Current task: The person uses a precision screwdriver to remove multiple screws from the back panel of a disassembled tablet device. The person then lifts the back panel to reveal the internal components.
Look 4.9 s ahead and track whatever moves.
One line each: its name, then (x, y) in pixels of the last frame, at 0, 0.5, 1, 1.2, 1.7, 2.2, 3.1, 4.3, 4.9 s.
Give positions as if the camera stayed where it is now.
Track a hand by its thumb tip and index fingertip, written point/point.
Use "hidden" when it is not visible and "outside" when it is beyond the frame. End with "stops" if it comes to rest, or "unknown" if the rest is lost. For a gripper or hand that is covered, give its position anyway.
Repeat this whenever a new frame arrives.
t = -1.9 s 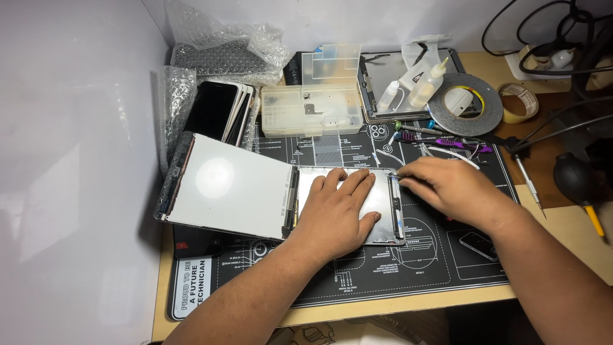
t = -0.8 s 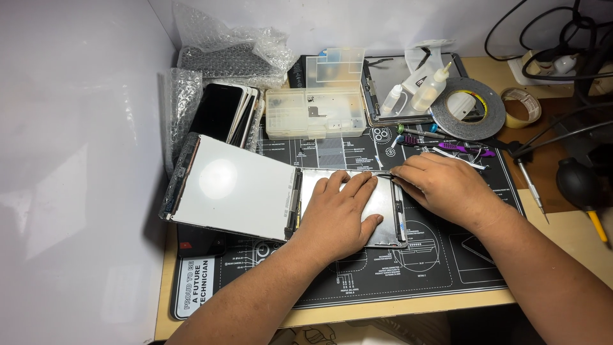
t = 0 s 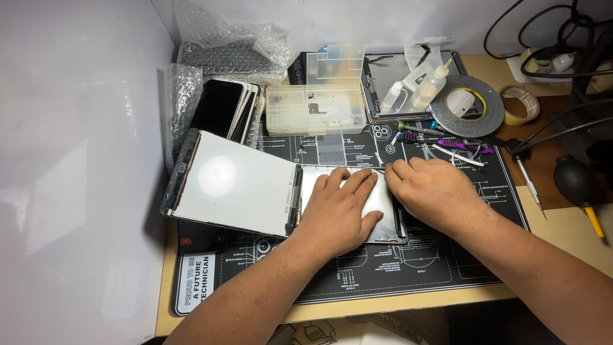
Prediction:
silver precision screwdriver with red cap: hidden hidden hidden hidden hidden (456, 170) (416, 163) (415, 166) (419, 165)
black tweezers: (383, 170) (388, 187) (392, 190) (401, 186) (435, 161) (471, 174) stops
left hand: (376, 210)/(372, 177) (366, 199)/(365, 173) (365, 193)/(366, 192) (365, 194)/(365, 192) (370, 195)/(365, 195) (366, 187)/(366, 185) (370, 185)/(370, 183) (370, 186)/(369, 183) (360, 180)/(362, 177)
right hand: (402, 179)/(397, 177) (399, 194)/(396, 190) (396, 195)/(394, 192) (405, 192)/(399, 189) (421, 190)/(424, 176) (465, 149)/(454, 143) (399, 170)/(392, 166) (398, 173)/(394, 169) (400, 170)/(398, 168)

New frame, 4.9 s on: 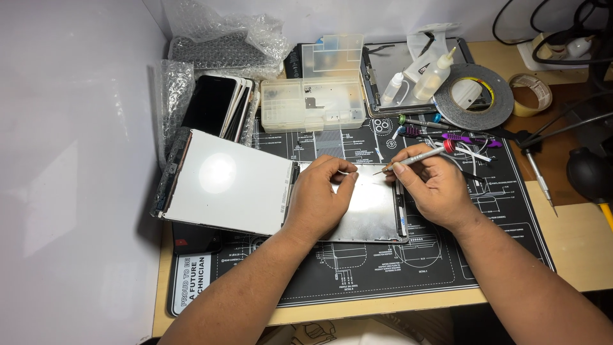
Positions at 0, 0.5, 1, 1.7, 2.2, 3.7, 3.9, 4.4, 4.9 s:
silver precision screwdriver with red cap: (415, 159) (400, 167) (397, 167) (428, 161) (418, 172) (415, 186) (419, 169) (406, 175) (405, 176)
left hand: (352, 175)/(355, 172) (350, 182)/(354, 175) (351, 186)/(353, 182) (358, 184)/(358, 184) (353, 177)/(351, 177) (342, 163)/(354, 176) (351, 167)/(361, 177) stops
right hand: (394, 165)/(393, 162) (382, 176)/(379, 171) (380, 175)/(377, 171) (411, 173)/(407, 170) (400, 183)/(396, 180) (386, 183)/(380, 174) (393, 175)/(389, 167) (377, 178)/(373, 172) (377, 179)/(373, 171)

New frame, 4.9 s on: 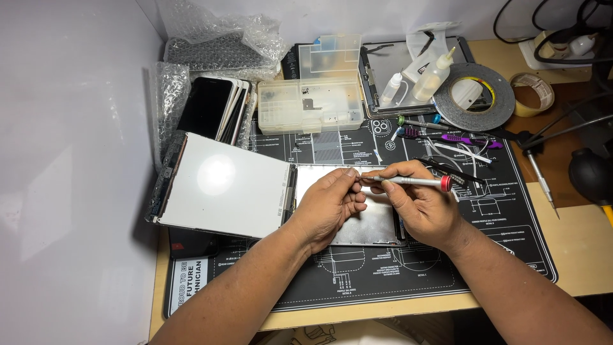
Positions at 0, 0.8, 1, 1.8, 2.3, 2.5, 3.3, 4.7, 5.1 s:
silver precision screwdriver with red cap: (409, 181) (412, 180) (418, 176) (411, 162) (396, 150) (381, 147) (382, 152) (373, 148) (388, 144)
left hand: (351, 168)/(362, 181) (351, 169)/(362, 175) (346, 170)/(359, 174) (376, 218)/(377, 190) (376, 220)/(377, 191) (376, 222)/(377, 190) (384, 224)/(377, 183) (380, 225)/(375, 187) (385, 227)/(379, 183)
right hand: (380, 184)/(376, 176) (384, 181)/(380, 174) (389, 175)/(386, 169) (392, 166)/(389, 163) (383, 163)/(383, 160) (373, 160)/(370, 147) (383, 136)/(414, 143) (370, 154)/(380, 149) (384, 155)/(396, 152)

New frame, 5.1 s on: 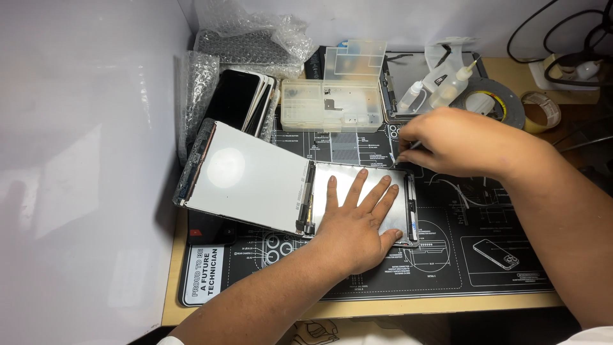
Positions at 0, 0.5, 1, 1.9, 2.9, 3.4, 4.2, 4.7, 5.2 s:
opened tablet with attached display panel: (307, 196) (307, 196) (307, 196) (307, 196) (307, 196) (317, 200) (300, 204) (270, 182) (277, 175)
silver precision screwdriver with red cap: (409, 149) (440, 159) (446, 155) (442, 170) (455, 185) (429, 176) (393, 176) (359, 157) (380, 158)
left hand: (401, 228)/(396, 186) (391, 215)/(376, 172) (425, 228)/(432, 189) (390, 227)/(405, 221) (387, 209)/(375, 171) (274, 245)/(262, 247) (257, 227)/(251, 221) (227, 195)/(225, 194) (232, 189)/(222, 201)
right hand: (404, 159)/(415, 157) (449, 167)/(440, 154) (465, 167)/(464, 157) (449, 182)/(458, 182) (460, 199)/(466, 199) (417, 184)/(417, 177) (391, 180)/(392, 180) (360, 162)/(360, 159) (367, 163)/(373, 164)

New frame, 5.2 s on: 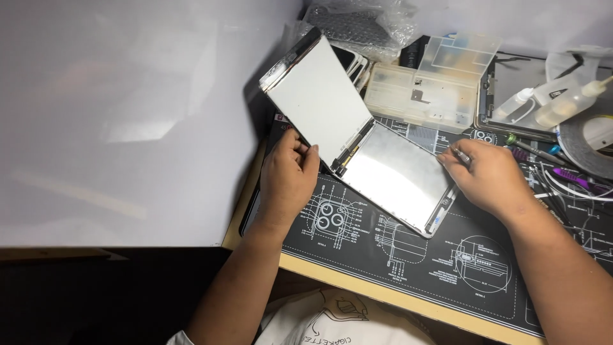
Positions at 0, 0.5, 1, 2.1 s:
opened tablet with attached display panel: (353, 148) (355, 152) (370, 152) (370, 152)
silver precision screwdriver with red cap: (460, 155) (458, 161) (523, 117) (552, 115)
left hand: (315, 148)/(304, 157) (315, 151)/(303, 145) (362, 180)/(356, 180) (400, 233)/(420, 220)
right hand: (445, 157)/(450, 160) (442, 166)/(447, 162) (524, 133)/(531, 114) (528, 117)/(528, 110)

